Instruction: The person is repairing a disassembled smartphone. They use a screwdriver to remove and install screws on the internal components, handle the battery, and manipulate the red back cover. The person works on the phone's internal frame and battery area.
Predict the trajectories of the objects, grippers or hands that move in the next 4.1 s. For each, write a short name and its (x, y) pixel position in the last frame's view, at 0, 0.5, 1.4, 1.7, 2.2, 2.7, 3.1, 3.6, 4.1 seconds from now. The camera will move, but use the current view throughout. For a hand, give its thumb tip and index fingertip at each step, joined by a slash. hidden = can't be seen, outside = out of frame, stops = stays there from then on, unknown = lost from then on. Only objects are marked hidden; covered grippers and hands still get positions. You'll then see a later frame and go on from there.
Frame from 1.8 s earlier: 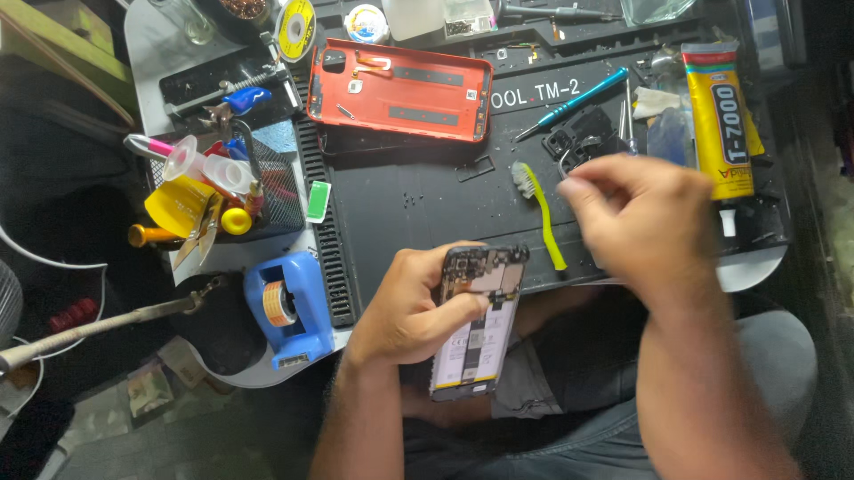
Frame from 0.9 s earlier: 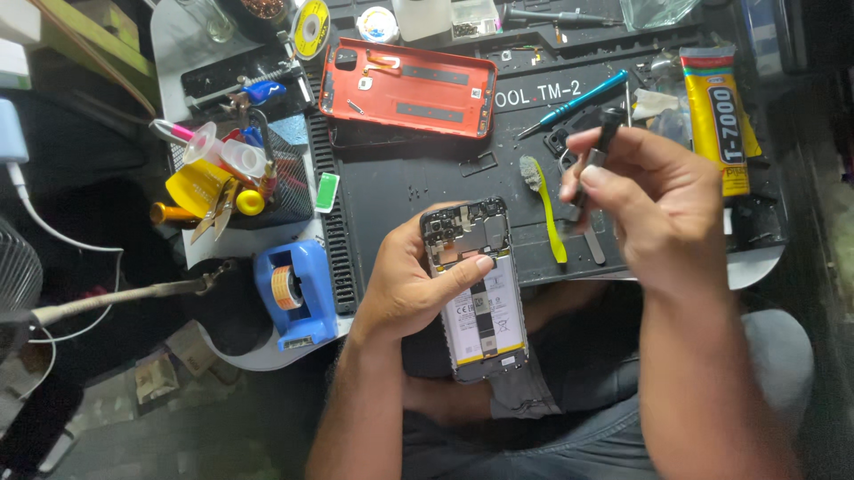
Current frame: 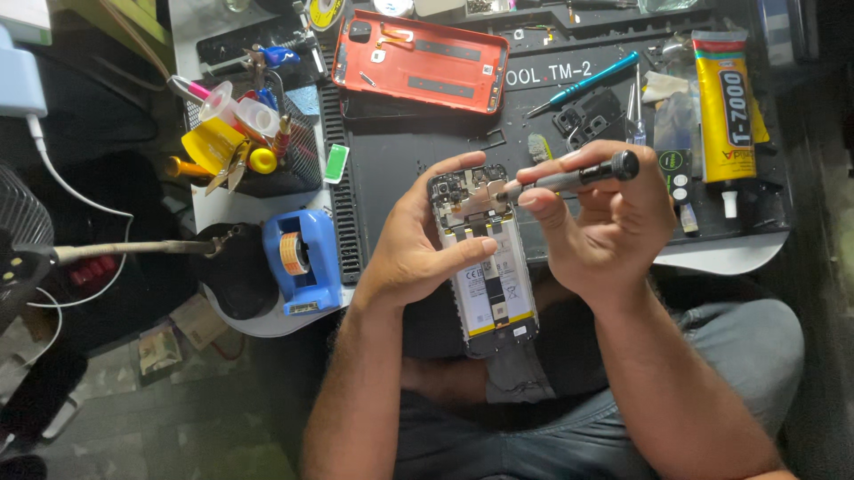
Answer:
opened smartphone with exposed battery: (484, 260) (482, 260) (479, 263) (475, 262) (470, 259) (474, 249) (483, 234) (486, 244) (486, 244)
black and grey precision screwdriver: (567, 179) (557, 178) (566, 173) (567, 178) (598, 153) (595, 154) stops
left hand: (497, 245)/(483, 162) (493, 245)/(482, 162) (484, 238)/(474, 154) (471, 204)/(475, 159) (459, 202)/(463, 159) (454, 194)/(454, 145) (432, 193)/(445, 129) (453, 210)/(440, 182) (460, 213)/(446, 185)
right hand: (528, 193)/(570, 171) (519, 190)/(564, 169) (523, 183)/(570, 162) (522, 187)/(566, 171) (576, 168)/(602, 143) (556, 158)/(569, 147) (490, 277)/(466, 197) (494, 235)/(487, 227) (486, 230)/(497, 243)

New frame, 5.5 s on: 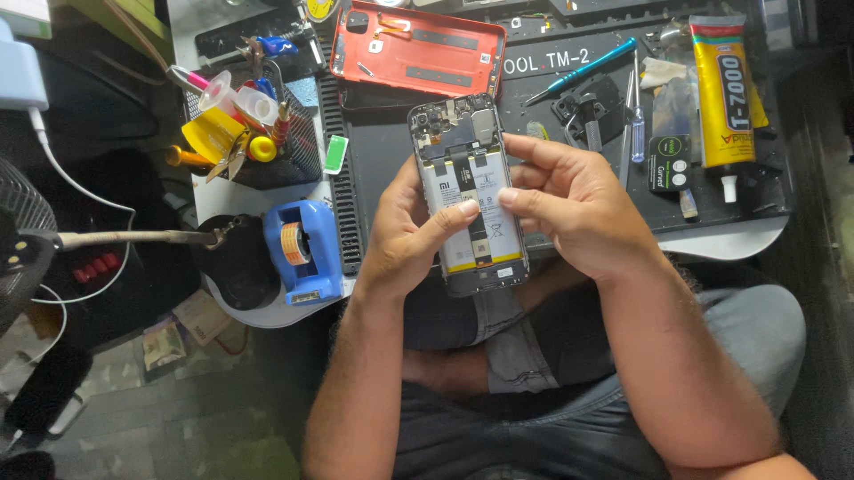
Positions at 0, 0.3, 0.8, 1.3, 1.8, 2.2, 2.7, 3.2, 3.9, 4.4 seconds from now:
opened smartphone with exposed battery: (470, 195) (469, 195) (462, 185) (449, 209) (454, 245) (471, 253) (487, 270) (497, 262) (487, 251) (483, 251)
black plastic motherboard cover: (587, 108) (587, 108) (587, 108) (587, 108) (587, 108) (587, 108) (587, 108) (610, 103) (636, 48) (478, 178)
left hand: (473, 205)/(466, 147) (474, 203)/(467, 145) (466, 197)/(457, 139) (447, 203)/(433, 133) (446, 228)/(430, 153) (454, 238)/(433, 175) (479, 243)/(466, 183) (489, 239)/(474, 163) (479, 233)/(467, 157) (436, 239)/(457, 143)
right hand: (505, 195)/(494, 136) (489, 224)/(481, 136) (497, 201)/(486, 136) (554, 170)/(542, 146) (584, 141)/(597, 136) (580, 133)/(608, 107) (589, 120)/(614, 86) (579, 130)/(629, 86) (639, 50)/outside (502, 171)/(510, 131)

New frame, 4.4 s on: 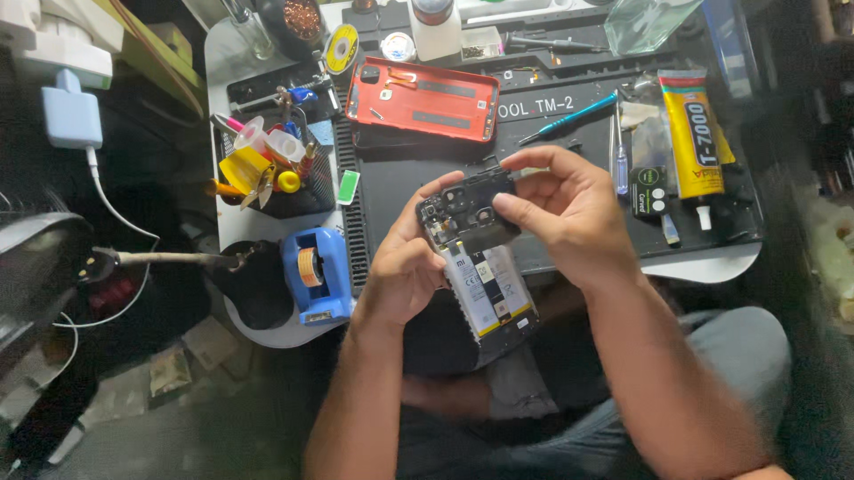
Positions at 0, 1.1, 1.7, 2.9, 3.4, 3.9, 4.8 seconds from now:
opened smartphone with exposed battery: (482, 273) (484, 275) (483, 292) (505, 261) (458, 253) (476, 246) (505, 244)
black and grey precision screwdriver: (584, 178) (584, 178) (584, 178) (584, 178) (584, 178) (586, 160) (592, 141)
black plastic motherboard cover: (476, 208) (466, 225) (472, 244) (462, 265) (412, 251) (434, 251) (463, 247)
left hand: (439, 262)/(458, 178) (454, 245)/(469, 192) (458, 241)/(476, 198) (476, 306)/(461, 247) (410, 237)/(403, 203) (431, 240)/(424, 214) (463, 239)/(433, 233)
right hand: (497, 202)/(504, 168) (486, 223)/(490, 187) (487, 208)/(476, 216) (513, 287)/(458, 240) (456, 309)/(428, 242) (569, 207)/(570, 198) (584, 143)/(570, 130)

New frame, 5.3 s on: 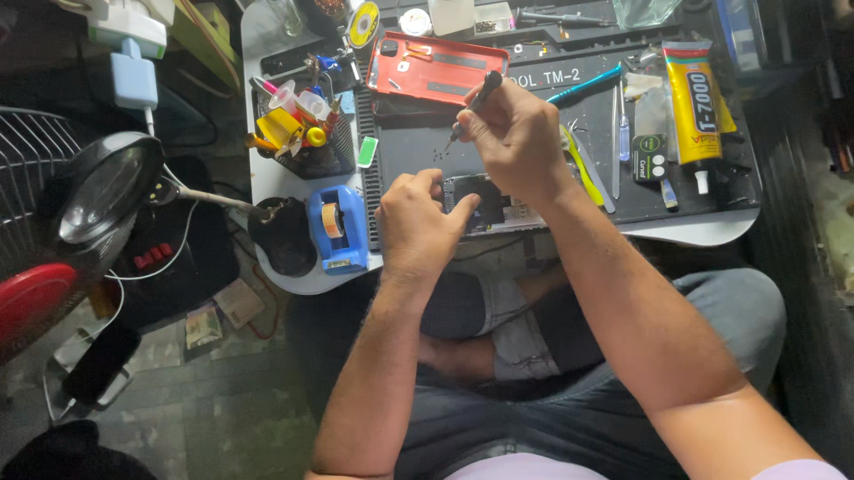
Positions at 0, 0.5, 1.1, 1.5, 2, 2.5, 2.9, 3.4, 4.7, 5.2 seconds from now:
black and grey precision screwdriver: (472, 109) (504, 120) (506, 128) (502, 132) (516, 131) (501, 145) (491, 144) (490, 146) (489, 147) (512, 140)
left hand: (476, 199)/(446, 178) (464, 169)/(451, 159) (460, 165)/(456, 163) (462, 169)/(457, 164) (472, 188)/(471, 183) (472, 189)/(471, 185) (419, 173)/(421, 156) (434, 155)/(435, 156) (454, 161)/(453, 167) (446, 160)/(448, 165)
right hand: (464, 115)/(469, 111) (496, 119)/(502, 112) (493, 130)/(494, 123) (487, 140)/(489, 129) (500, 138)/(507, 128) (486, 156)/(491, 142) (477, 151)/(488, 135) (481, 152)/(479, 137) (489, 156)/(488, 139) (496, 140)/(520, 125)

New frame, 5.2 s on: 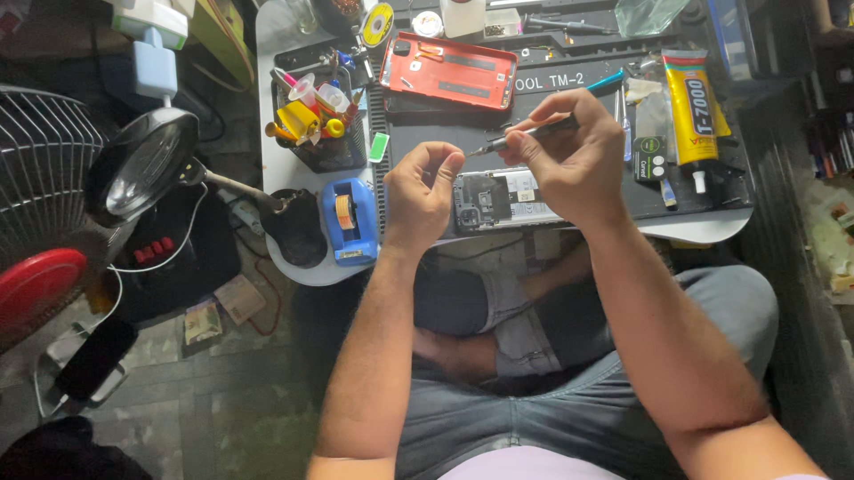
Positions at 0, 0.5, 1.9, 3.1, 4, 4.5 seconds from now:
black and grey precision screwdriver: (526, 136) (526, 137) (519, 143) (491, 142) (462, 152) hidden
left hand: (460, 155)/(460, 160) (458, 154)/(458, 160) (456, 155)/(459, 161) (456, 193)/(459, 129) (441, 173)/(439, 133) (431, 151)/(445, 147)
right hand: (510, 135)/(534, 121) (510, 136)/(537, 126) (511, 144)/(532, 133) (478, 148)/(477, 124) (457, 152)/(465, 139) (466, 154)/(467, 138)

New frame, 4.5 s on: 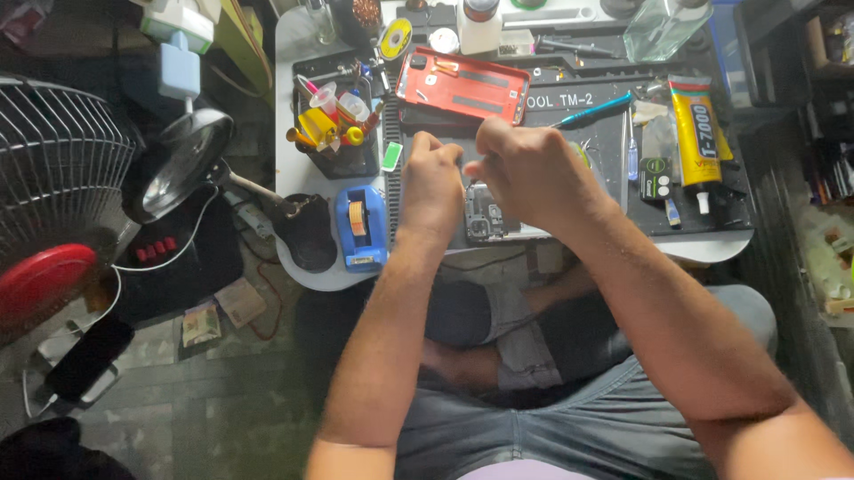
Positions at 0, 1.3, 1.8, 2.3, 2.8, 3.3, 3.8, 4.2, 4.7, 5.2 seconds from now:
black and grey precision screwdriver: hidden hidden hidden (567, 157) (569, 162) (562, 165) (564, 169) (561, 184) (541, 210) (519, 210)
left hand: (445, 162)/(459, 159) (454, 165)/(454, 162) (443, 151)/(444, 156) (488, 151)/(487, 155) (491, 154)/(487, 157) (493, 166)/(487, 168) (500, 176)/(496, 177) (483, 163)/(487, 150) (478, 165)/(479, 152) (457, 155)/(467, 145)
right hand: (483, 166)/(485, 151) (472, 178)/(472, 155) (484, 166)/(482, 147) (561, 152)/(584, 134) (561, 158)/(586, 140) (550, 165)/(576, 142) (553, 168)/(578, 143) (536, 186)/(553, 150) (526, 211)/(527, 180) (499, 214)/(491, 183)

